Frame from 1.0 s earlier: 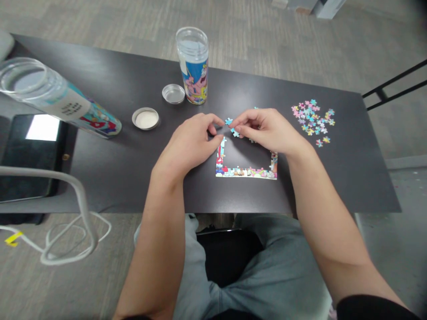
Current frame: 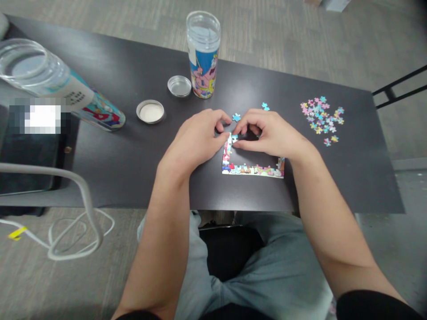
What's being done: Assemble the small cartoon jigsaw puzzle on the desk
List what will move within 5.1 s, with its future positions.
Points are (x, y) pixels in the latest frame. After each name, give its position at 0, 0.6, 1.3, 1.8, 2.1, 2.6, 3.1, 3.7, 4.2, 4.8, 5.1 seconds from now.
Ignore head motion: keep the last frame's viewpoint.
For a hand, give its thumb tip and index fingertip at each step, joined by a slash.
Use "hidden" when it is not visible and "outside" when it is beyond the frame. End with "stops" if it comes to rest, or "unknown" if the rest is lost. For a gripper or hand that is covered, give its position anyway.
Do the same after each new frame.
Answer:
blue puzzle edge piece: (236, 117) (236, 117) (243, 122) (247, 136) (244, 136) (239, 136) stops
turquoise puzzle edge piece: hidden hidden hidden hidden hidden hidden (268, 117) (273, 113) (273, 115) (262, 122) (247, 134)
right hand: (232, 147)/(236, 138) (236, 122)/(234, 117) (244, 126)/(241, 121) (245, 139)/(246, 131) (240, 142)/(246, 138) (233, 144)/(241, 136) (270, 102)/(275, 100) (268, 116)/(269, 113) (266, 120)/(273, 114) (252, 126)/(264, 120) (239, 135)/(245, 130)

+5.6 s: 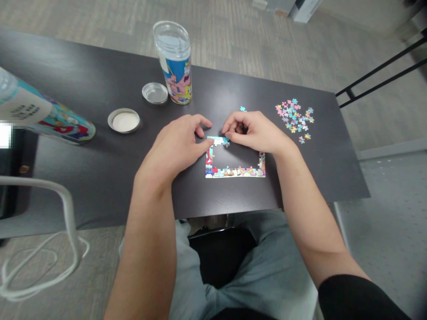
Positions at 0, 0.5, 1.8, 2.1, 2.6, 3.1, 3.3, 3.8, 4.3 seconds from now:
turquoise puzzle edge piece: hidden hidden (244, 116) (246, 121) (248, 119) (251, 123) stops
right hand: (222, 141)/(226, 137) (221, 142)/(229, 138) (241, 114)/(240, 112) (241, 115)/(242, 112) (242, 125)/(250, 118) (234, 131)/(241, 124) (236, 126)/(235, 126) (235, 131)/(238, 123) (251, 112)/(251, 111)

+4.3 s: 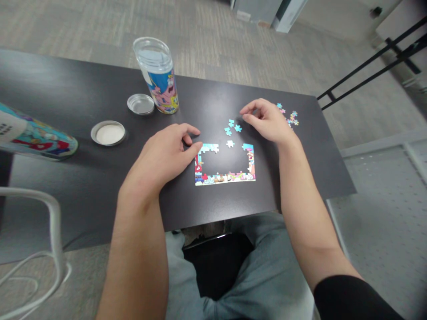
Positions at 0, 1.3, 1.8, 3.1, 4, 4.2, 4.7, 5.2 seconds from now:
pale turquoise puzzle piece: (230, 143) (230, 143) (230, 144) (223, 148) stops
turquoise puzzle edge piece: (228, 131) (228, 131) (228, 131) (228, 131) (228, 131) (227, 131) (225, 145) (224, 146)
left hand: (201, 145)/(199, 137) (200, 145)/(199, 136) (200, 150)/(200, 137) (218, 145)/(216, 141) (215, 146)/(216, 141) (215, 146)/(216, 142) (213, 145)/(214, 142) (211, 146)/(214, 143)
right hand: (239, 118)/(239, 117) (231, 131)/(231, 119) (231, 149)/(229, 145) (235, 132)/(235, 132) (233, 134)/(231, 126) (224, 138)/(225, 127) (223, 152)/(224, 144) (224, 152)/(222, 147)

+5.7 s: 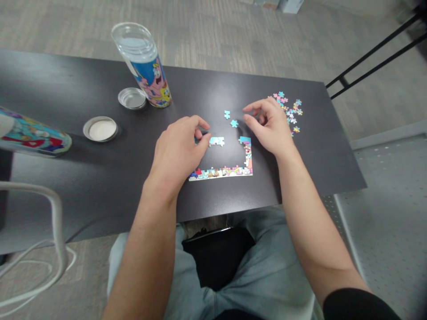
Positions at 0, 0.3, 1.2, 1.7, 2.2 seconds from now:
turquoise puzzle edge piece: (234, 124) (234, 123) (234, 132) (235, 136) (229, 138)
left hand: (207, 139)/(209, 134) (203, 136)/(204, 131) (206, 138)/(200, 133) stops
right hand: (239, 118)/(240, 114) (236, 126)/(236, 120) (232, 137)/(233, 131) (232, 133)/(236, 132) (225, 146)/(229, 138)

